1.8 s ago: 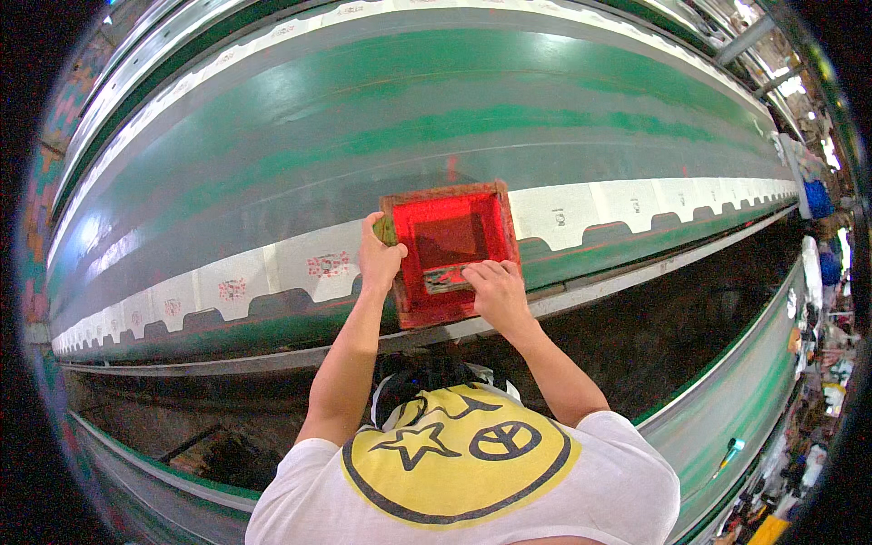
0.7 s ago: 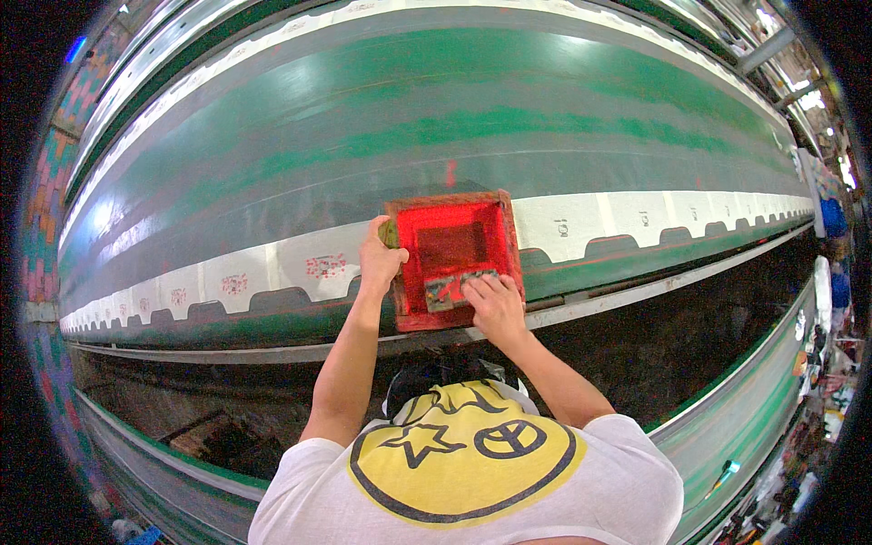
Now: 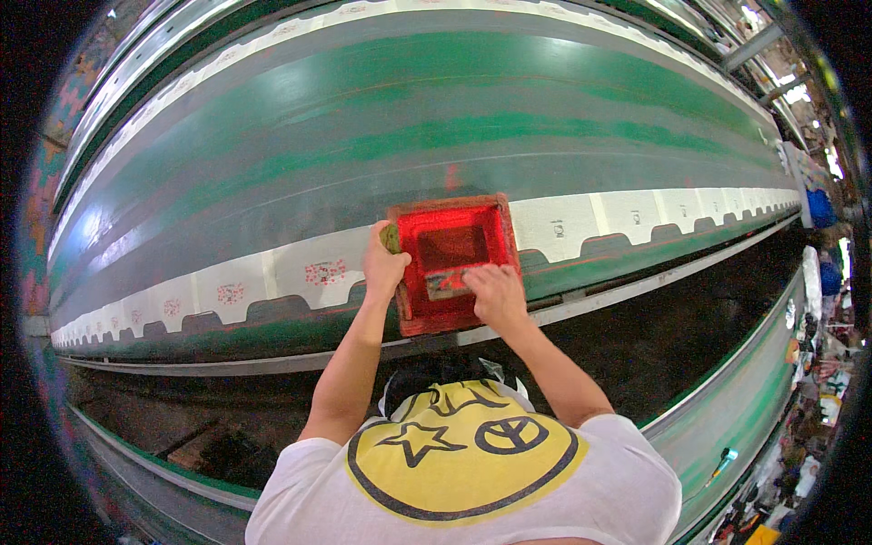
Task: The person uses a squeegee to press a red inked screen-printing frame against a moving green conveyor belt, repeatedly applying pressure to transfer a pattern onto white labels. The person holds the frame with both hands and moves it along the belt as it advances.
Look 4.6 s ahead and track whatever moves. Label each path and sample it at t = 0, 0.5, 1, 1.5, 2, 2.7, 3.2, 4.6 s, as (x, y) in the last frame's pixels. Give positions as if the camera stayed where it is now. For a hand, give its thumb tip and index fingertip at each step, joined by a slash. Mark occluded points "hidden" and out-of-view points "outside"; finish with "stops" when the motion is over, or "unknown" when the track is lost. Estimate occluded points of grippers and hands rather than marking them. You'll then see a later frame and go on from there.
red-inked wooden screen-printing frame: (455, 263) (499, 248) (549, 243) (545, 243) (547, 243) (547, 244) (549, 245) (619, 230)
ink-stained squeegee: (456, 282) (504, 272) (560, 262) (558, 268) (561, 265) (549, 218) (560, 268) (637, 254)
left hand: (405, 258)/(386, 225) (448, 245)/(428, 207) (506, 235)/(488, 201) (504, 239)/(488, 203) (508, 238)/(490, 204) (508, 237)/(490, 204) (512, 243)/(492, 213) (591, 223)/(575, 195)
right hand: (474, 287)/(466, 276) (525, 282)/(518, 269) (576, 270)/(570, 259) (573, 277)/(568, 265) (575, 276)/(570, 264) (567, 223)/(559, 215) (575, 274)/(569, 262) (649, 260)/(645, 249)

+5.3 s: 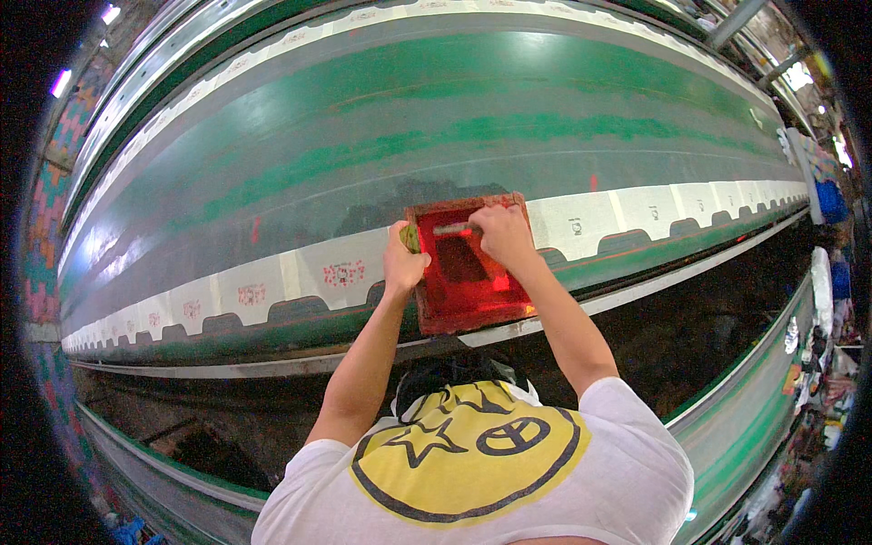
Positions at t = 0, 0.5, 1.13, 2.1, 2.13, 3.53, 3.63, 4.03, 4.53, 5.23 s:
red-inked wooden screen-printing frame: (470, 263) (474, 260) (564, 241) (565, 248) (564, 248) (631, 225) stops
ink-stained squeegee: (463, 228) (478, 287) (577, 264) (580, 272) (578, 265) (644, 243) (650, 242) stops
left hand: (425, 257)/(406, 225) (426, 256)/(405, 222) (522, 234)/(503, 202) (522, 241)/(504, 210) (521, 241)/(503, 211) (599, 218)/(583, 185) (607, 216)/(591, 184) (608, 217)/(594, 187) stops
right hand: (486, 234)/(475, 223) (504, 295)/(492, 281) (594, 272)/(587, 260) (594, 283)/(591, 270) (591, 275)/(588, 262) (656, 252)/(653, 239) (662, 250)/(658, 238) (665, 251)/(660, 240) (666, 252)/(662, 243) (665, 244)/(658, 235)

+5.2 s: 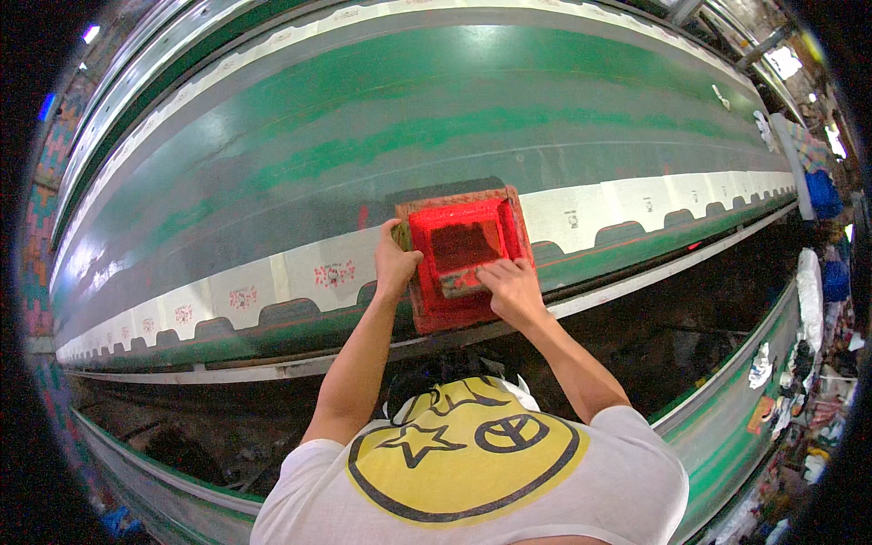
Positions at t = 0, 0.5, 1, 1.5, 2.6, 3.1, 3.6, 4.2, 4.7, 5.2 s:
red-inked wooden screen-printing frame: (465, 259) (466, 258) (486, 248) (564, 235) (562, 238) (565, 238) (563, 236) (607, 221) (635, 220) (635, 220)
ink-stained squeegee: (470, 279) (463, 240) (494, 274) (576, 257) (580, 256) (577, 256) (571, 228) (625, 241) (654, 234) (654, 236)
left hand: (419, 254)/(399, 220) (421, 253)/(402, 221) (437, 244)/(416, 209) (524, 227)/(504, 195) (520, 229)/(500, 198) (524, 230)/(504, 200) (523, 229)/(504, 198) (575, 215)/(556, 183) (608, 213)/(590, 184) (610, 214)/(593, 185)
right hand: (495, 282)/(482, 272) (488, 246)/(477, 237) (522, 281)/(508, 268) (594, 261)/(586, 253) (597, 255)/(590, 249) (595, 258)/(587, 249) (591, 237)/(583, 227) (642, 245)/(634, 236) (665, 238)/(660, 231) (664, 241)/(660, 235)

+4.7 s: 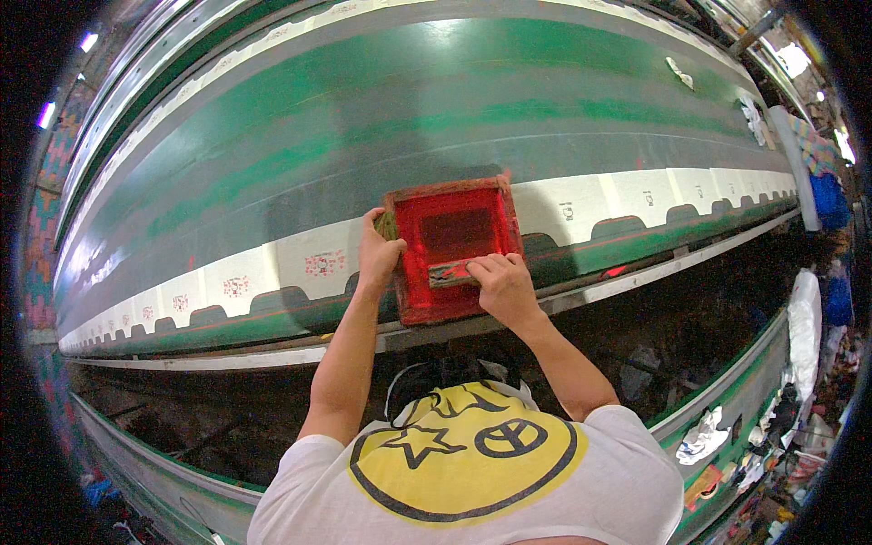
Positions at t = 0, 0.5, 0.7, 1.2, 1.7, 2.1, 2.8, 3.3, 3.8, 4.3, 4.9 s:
ink-stained squeegee: (459, 272) (459, 274) (458, 275) (461, 275) (462, 274) (461, 261) (440, 253) (458, 211) (468, 270) (447, 215) (460, 275)
left hand: (403, 244)/(384, 210) (402, 246)/(385, 212) (403, 246)/(385, 212) (406, 242)/(389, 210) (406, 241)/(389, 209) (409, 238)/(390, 207) (392, 211)/(393, 210) (393, 213)/(392, 210) (396, 215)/(392, 213) (399, 216)/(392, 210) (412, 236)/(391, 208)
right hand: (481, 277)/(474, 267) (480, 281)/(473, 273) (482, 282)/(473, 272) (486, 282)/(475, 271) (488, 281)/(476, 269) (487, 261)/(476, 251) (469, 247)/(453, 244) (490, 210)/(475, 204) (499, 273)/(485, 262) (473, 219)/(462, 211) (484, 281)/(474, 270)

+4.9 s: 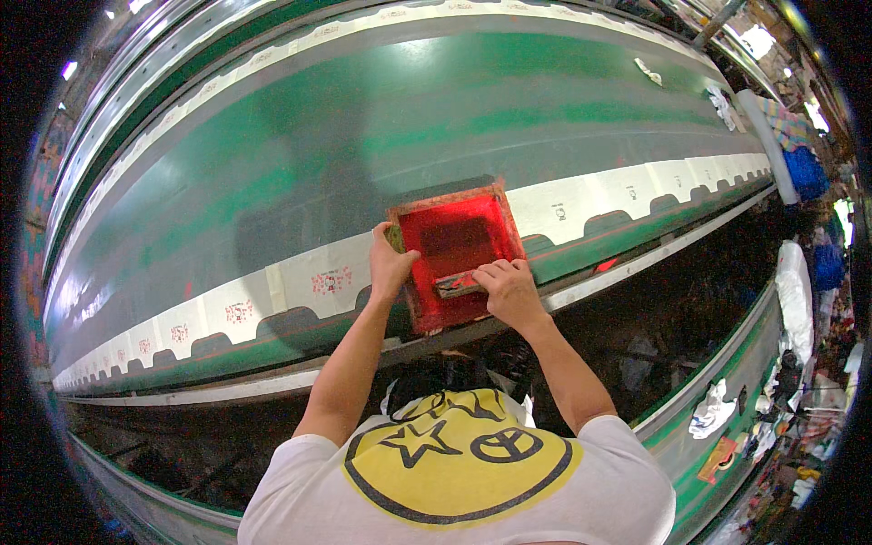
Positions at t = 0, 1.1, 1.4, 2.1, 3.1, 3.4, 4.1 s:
red-inked wooden screen-printing frame: (459, 255) (546, 226) (550, 228) (547, 230) (551, 230) (574, 217) (618, 209)
ink-stained squeegee: (465, 282) (558, 246) (565, 246) (572, 257) (569, 251) (592, 235) (636, 223)
left hand: (412, 250)/(389, 224) (503, 222)/(481, 191) (508, 224)/(485, 194) (506, 226)/(482, 198) (511, 227)/(489, 199) (537, 215)/(515, 186) (591, 204)/(569, 179)
right hand: (487, 286)/(477, 276) (578, 249)/(570, 241) (582, 248)/(574, 240) (589, 259)/(583, 252) (586, 253)/(578, 246) (607, 239)/(602, 232) (648, 226)/(643, 220)

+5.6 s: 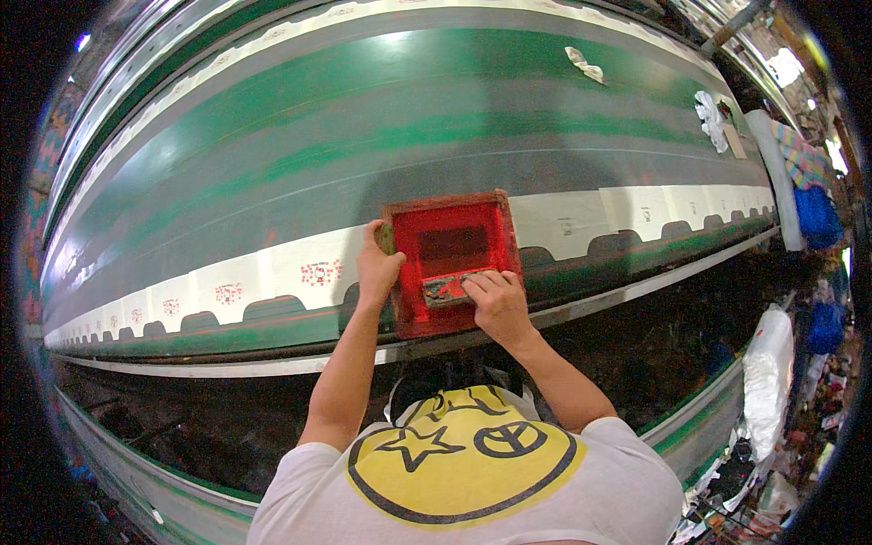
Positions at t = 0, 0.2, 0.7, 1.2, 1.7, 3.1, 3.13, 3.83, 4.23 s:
red-inked wooden screen-printing frame: (451, 263) (459, 258) (556, 241) (555, 243) (556, 243) (617, 233) (621, 233) (631, 230) (630, 230)
ink-stained squeegee: (455, 289) (463, 282) (566, 261) (571, 264) (560, 211) (632, 255) (636, 253) (648, 247) (647, 220)
left hand: (399, 256)/(380, 224) (405, 254)/(386, 218) (511, 234)/(492, 200) (511, 235)/(491, 201) (512, 232)/(493, 199) (580, 226)/(563, 193) (587, 226)/(571, 194) (602, 219)/(585, 190) (602, 219)/(585, 191)
right hand: (477, 295)/(468, 285) (488, 289)/(480, 279) (583, 267)/(576, 257) (587, 269)/(582, 262) (577, 218)/(571, 210) (645, 259)/(640, 251) (649, 258)/(645, 251) (659, 255)/(655, 245) (659, 222)/(655, 218)

